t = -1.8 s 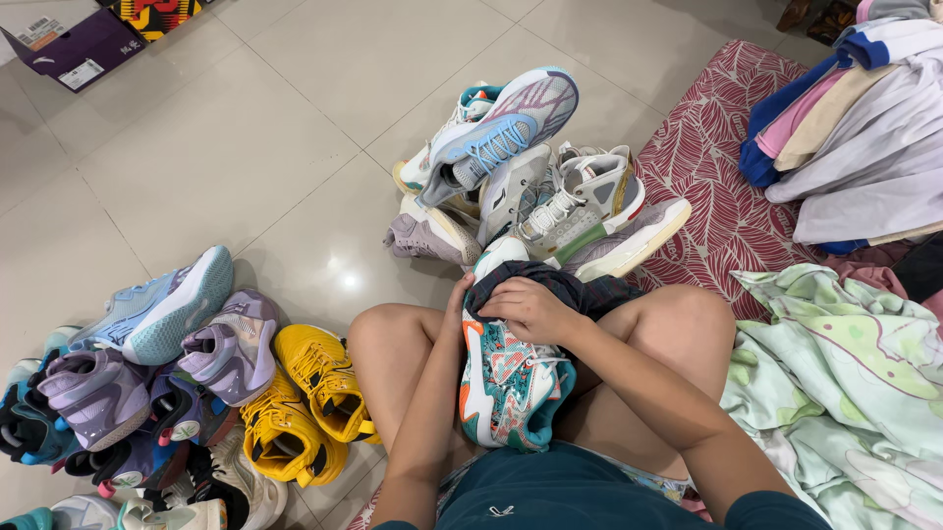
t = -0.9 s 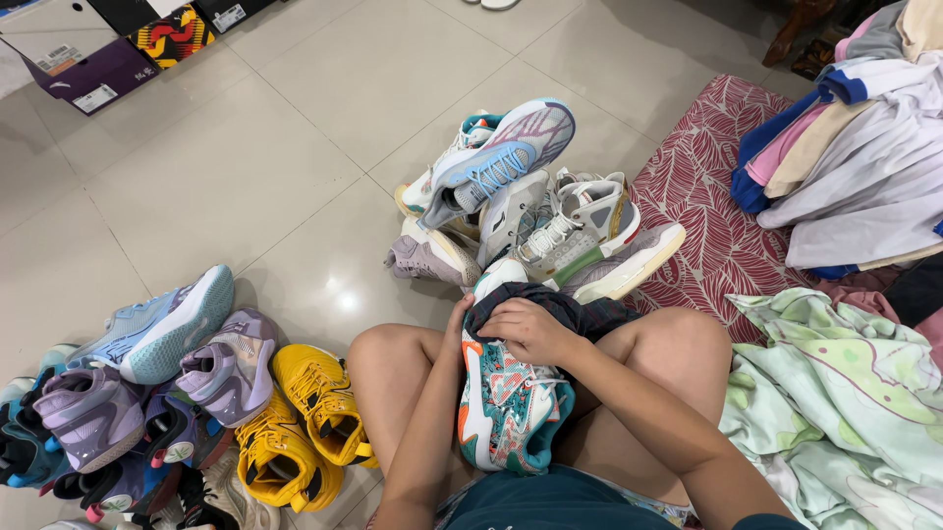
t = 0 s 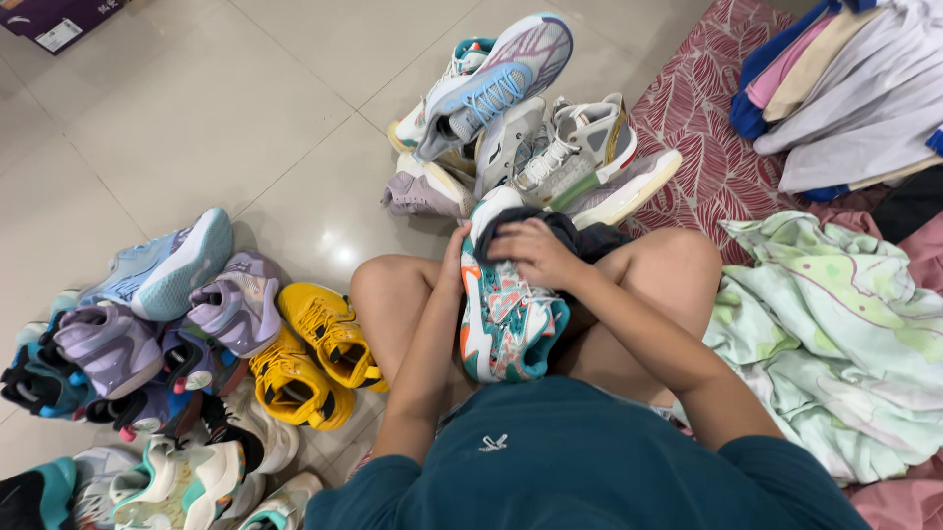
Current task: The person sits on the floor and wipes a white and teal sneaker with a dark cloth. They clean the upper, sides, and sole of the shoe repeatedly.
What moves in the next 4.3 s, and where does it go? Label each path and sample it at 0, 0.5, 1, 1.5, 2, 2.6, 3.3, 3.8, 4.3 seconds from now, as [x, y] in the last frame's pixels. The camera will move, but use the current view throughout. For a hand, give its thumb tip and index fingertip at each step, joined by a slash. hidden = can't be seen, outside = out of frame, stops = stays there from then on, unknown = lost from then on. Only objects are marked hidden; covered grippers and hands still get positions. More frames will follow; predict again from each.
white and teal patterned sneaker: [505, 294] [496, 284] [502, 286] [505, 285] [506, 278] [499, 268] [505, 277] stops
dark cloth: [557, 233] [556, 255] [571, 238] [571, 224] [571, 227] [556, 236] [559, 207] [571, 211] [569, 218]
right hand: [522, 266]/[493, 258] [547, 304]/[517, 289] [496, 258]/[480, 248] [509, 226]/[498, 209] [518, 242]/[506, 222] [505, 283]/[489, 279] [500, 230]/[484, 224] [524, 209]/[506, 197] [518, 228]/[496, 217]

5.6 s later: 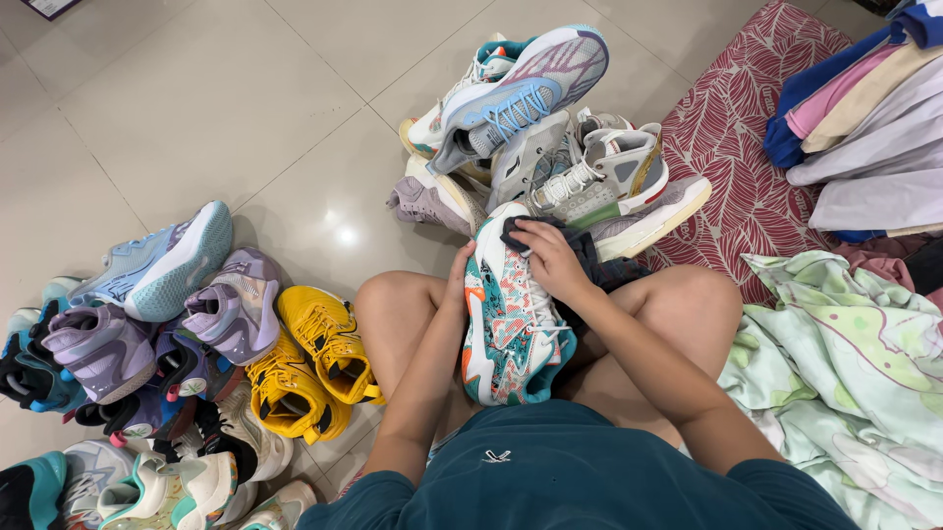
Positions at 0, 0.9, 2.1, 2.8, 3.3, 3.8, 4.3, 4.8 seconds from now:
dark cloth: [582, 250] [575, 247] [561, 261] [579, 246] [574, 249] [571, 251] [566, 255] [563, 260]
right hand: [534, 252]/[516, 235] [526, 266]/[507, 249] [519, 306]/[501, 305] [529, 257]/[507, 244] [524, 272]/[502, 263] [524, 279]/[502, 277] [521, 291]/[500, 288] [518, 305]/[501, 303]

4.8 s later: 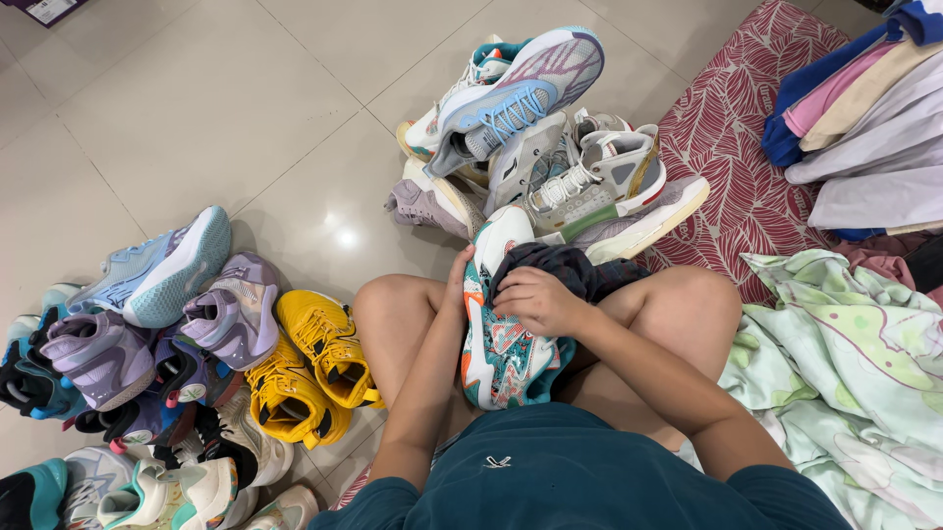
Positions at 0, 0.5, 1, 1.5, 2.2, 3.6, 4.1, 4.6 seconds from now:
dark cloth: [561, 265] [561, 266] [571, 255] [575, 250] [568, 254] [564, 265] [567, 259] [570, 257]
right hand: [517, 310]/[500, 309] [518, 311]/[500, 311] [519, 280]/[499, 274] [525, 261]/[506, 247] [518, 282]/[499, 274] [517, 306]/[495, 303] [521, 289]/[495, 283] [514, 279]/[493, 271]

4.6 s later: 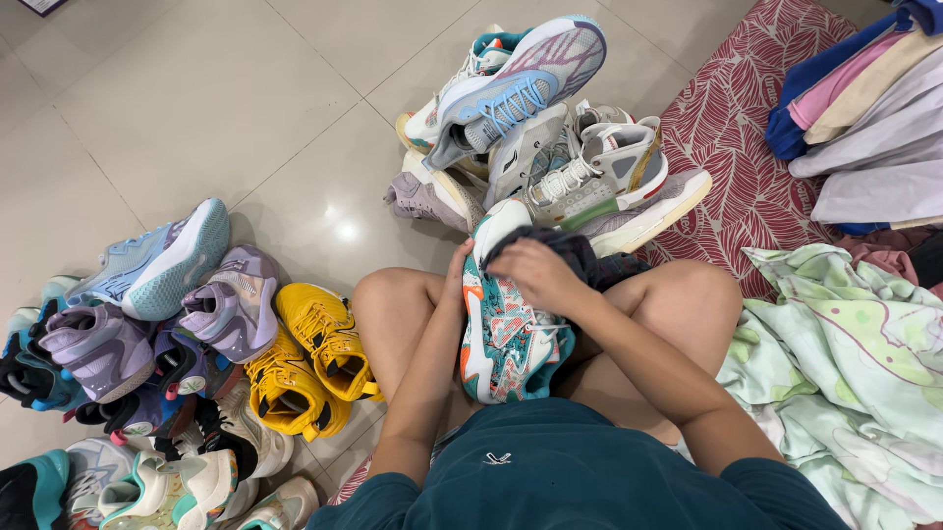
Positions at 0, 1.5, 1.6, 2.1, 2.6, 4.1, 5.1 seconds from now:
dark cloth: [570, 252] [573, 252] [576, 249] [582, 246] [577, 245] [563, 277] [565, 282]
left hand: [468, 242]/[491, 243] [482, 230]/[477, 214] [496, 239]/[492, 217] [503, 248]/[499, 222] [498, 255]/[507, 229] [538, 339]/[545, 320] [540, 339]/[545, 319]
right hand: [513, 274]/[492, 266] [524, 285]/[506, 272] [526, 268]/[505, 258] [537, 250]/[513, 229] [530, 261]/[509, 249] [533, 225]/[513, 209] [532, 229]/[514, 215]

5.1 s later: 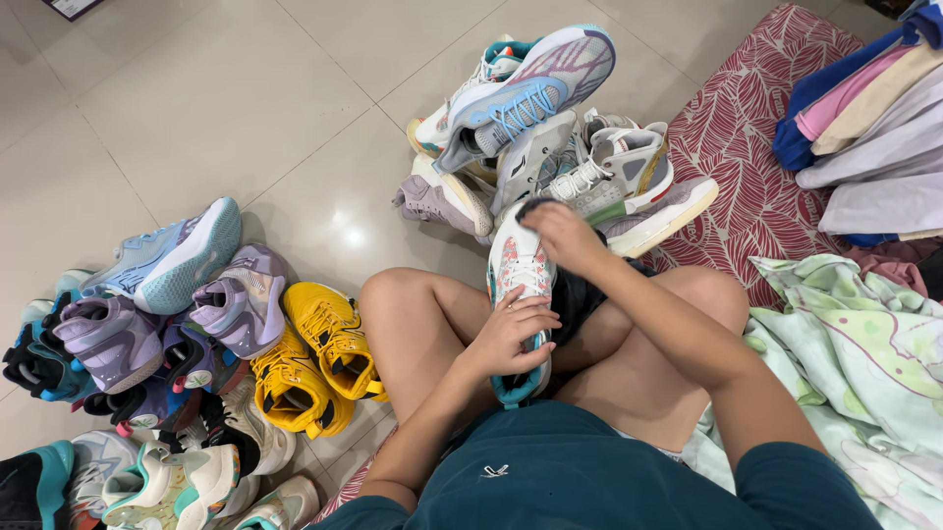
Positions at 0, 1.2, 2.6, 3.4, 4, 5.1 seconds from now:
left hand: [548, 348]/[554, 328] [546, 348]/[552, 328] [546, 346]/[552, 328] [546, 349]/[552, 329] [547, 348]/[555, 327] [543, 343]/[554, 308]
right hand: [543, 237]/[525, 223] [542, 242]/[521, 234] [544, 232]/[524, 217] [540, 247]/[524, 235] [539, 259]/[518, 249] [543, 244]/[522, 233]

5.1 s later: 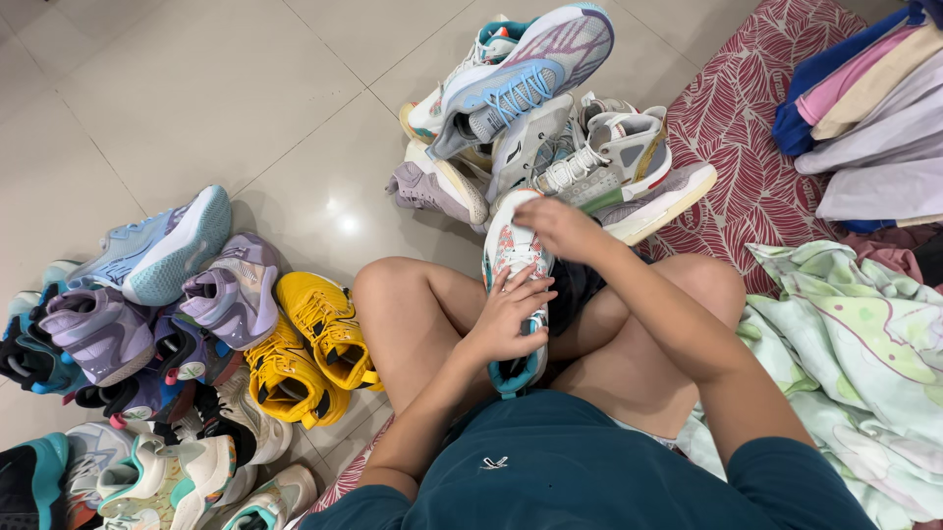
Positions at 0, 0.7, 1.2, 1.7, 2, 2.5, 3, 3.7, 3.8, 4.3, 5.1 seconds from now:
right hand: [540, 232]/[519, 222] [542, 255]/[515, 243] [542, 247]/[515, 234] [539, 231]/[516, 222] [546, 246]/[518, 237] [540, 245]/[513, 234] [542, 228]/[519, 212] [544, 245]/[515, 232] [543, 224]/[521, 211] [548, 218]/[526, 197] [537, 236]/[516, 223]

